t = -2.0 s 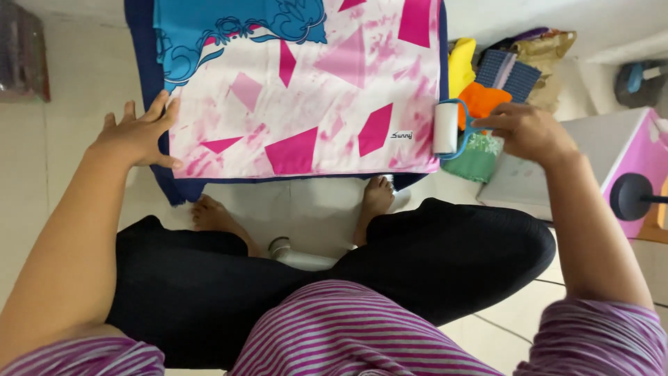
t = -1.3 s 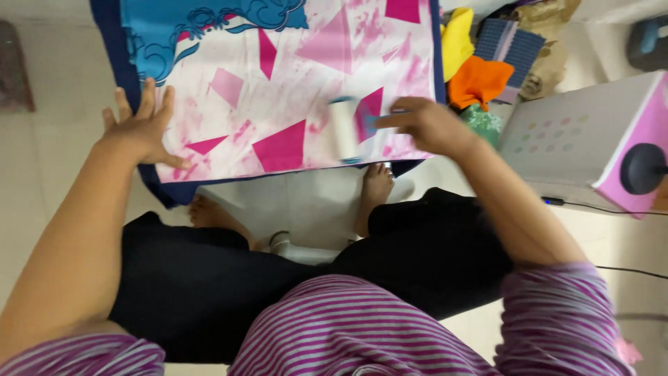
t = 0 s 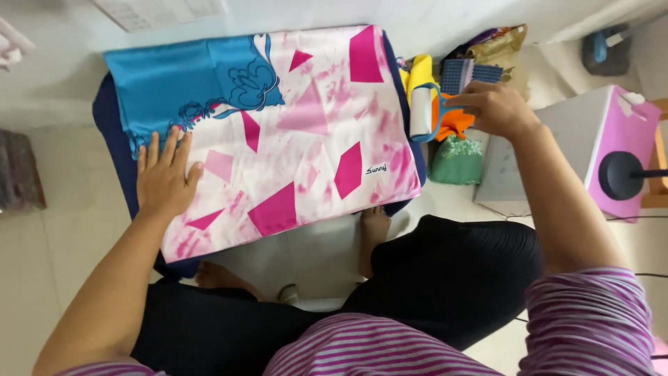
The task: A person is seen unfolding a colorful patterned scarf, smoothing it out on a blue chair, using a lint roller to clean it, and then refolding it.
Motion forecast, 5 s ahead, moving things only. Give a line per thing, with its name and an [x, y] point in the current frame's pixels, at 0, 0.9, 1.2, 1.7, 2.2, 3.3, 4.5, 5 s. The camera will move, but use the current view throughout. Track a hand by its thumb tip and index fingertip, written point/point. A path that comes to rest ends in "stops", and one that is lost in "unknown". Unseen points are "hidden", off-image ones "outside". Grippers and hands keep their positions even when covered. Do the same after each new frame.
pink, white and blue patterned scarf: [271, 131] [279, 138] [267, 133] [270, 136] [272, 121] [284, 112] [285, 122] [286, 124]
blue-handled lint roller: [435, 109] outside stops
left hand: [200, 166]/[188, 134] [201, 166]/[183, 132] [203, 238]/[188, 225] [176, 254]/[181, 251] [140, 167]/[145, 162] [168, 166]/[168, 168] [161, 93]/[152, 90] [176, 93]/[176, 88]
right hand: [460, 109]/[443, 103] outside [406, 182]/[399, 164] [412, 193]/[403, 189] [412, 116]/[411, 113] [417, 122]/[397, 122] [381, 108]/[378, 101] [395, 178]/[385, 179]

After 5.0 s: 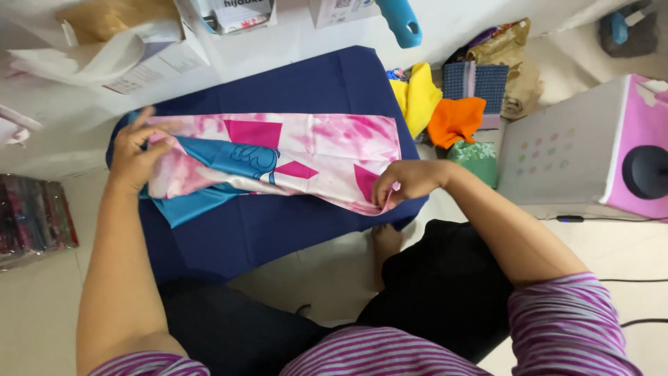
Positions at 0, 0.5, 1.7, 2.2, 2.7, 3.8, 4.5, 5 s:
pink, white and blue patterned scarf: [277, 162] [276, 175] [279, 158] [284, 157] [276, 154] [217, 352] [282, 268] [276, 174]
left hand: [173, 143]/[173, 138] [69, 174]/[77, 176] [153, 134]/[146, 132] [155, 122]/[152, 118] [127, 118]/[127, 112] unknown
right hand: [390, 206]/[381, 208] [421, 169]/[416, 170] [392, 124]/[396, 113] [394, 123]/[397, 116] [401, 109]/[405, 106] outside outside [430, 54]/[433, 39]

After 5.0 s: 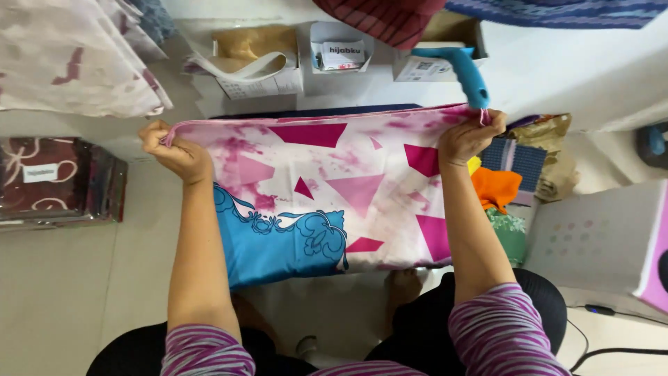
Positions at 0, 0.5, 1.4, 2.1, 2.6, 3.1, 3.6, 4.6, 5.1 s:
pink, white and blue patterned scarf: [329, 193] [325, 192] [329, 195] [328, 192] [326, 194] [331, 186] [330, 187] [322, 187] [327, 230]
left hand: [161, 137]/[167, 134] [214, 126]/[211, 125] [244, 153]/[225, 134] [243, 202]/[227, 182] [234, 242]/[228, 217] [220, 143]/[211, 139] [227, 123]/[216, 122] [198, 138]/[190, 135] [205, 270]/[201, 263]
right hand: [481, 124]/[485, 112] [420, 111]/[423, 109] [392, 145]/[400, 122] [403, 197]/[411, 171] [423, 225]/[421, 197] [436, 138]/[440, 122] [422, 114]/[426, 101] [464, 120]/[460, 121] [470, 222]/[461, 228]

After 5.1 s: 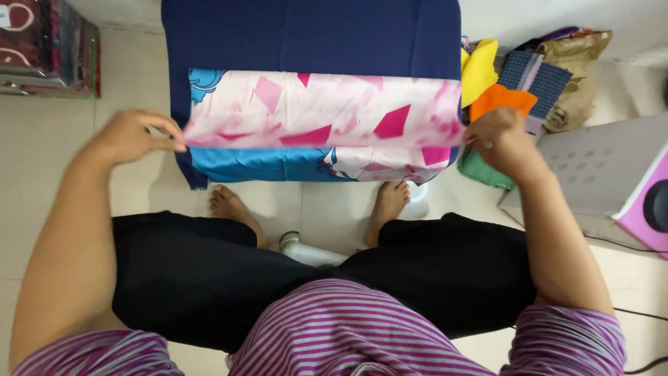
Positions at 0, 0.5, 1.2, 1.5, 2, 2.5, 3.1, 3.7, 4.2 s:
pink, white and blue patterned scarf: [322, 123] [322, 128] [323, 128] [324, 126] [325, 126] [324, 126] [325, 128] [329, 130] [330, 183]
left hand: [184, 150]/[180, 143] [191, 145]/[196, 139] [199, 77]/[188, 79] [198, 70]/[188, 76] [205, 70]/[189, 63] [196, 65]/[186, 58] [200, 73]/[198, 61] [194, 77]/[188, 67] [57, 140]/[52, 129]
right hand: [479, 135]/[467, 140] [456, 166]/[442, 155] [441, 97]/[443, 83] [447, 96]/[450, 89] [448, 95]/[450, 90] [449, 94]/[451, 89] [451, 95]/[452, 87] [465, 91]/[468, 90] [581, 148]/[578, 142]

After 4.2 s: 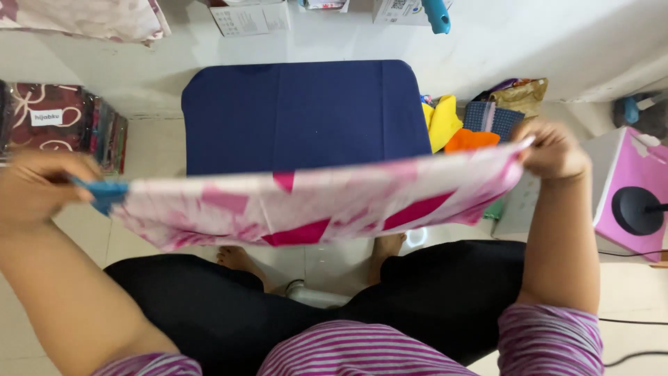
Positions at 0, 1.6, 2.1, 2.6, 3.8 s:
pink, white and blue patterned scarf: [318, 204] [316, 129] [303, 140] [296, 137] [294, 134]
blue-handled lint roller: [435, 13] [435, 13] [430, 14] hidden [429, 161]
left hand: [98, 191]/[95, 183] [252, 90]/[249, 69] [222, 130]/[213, 105] [198, 157]/[193, 126] [192, 202]/[203, 143]
right hand: [517, 154]/[514, 150] [368, 87]/[373, 67] outside unknown

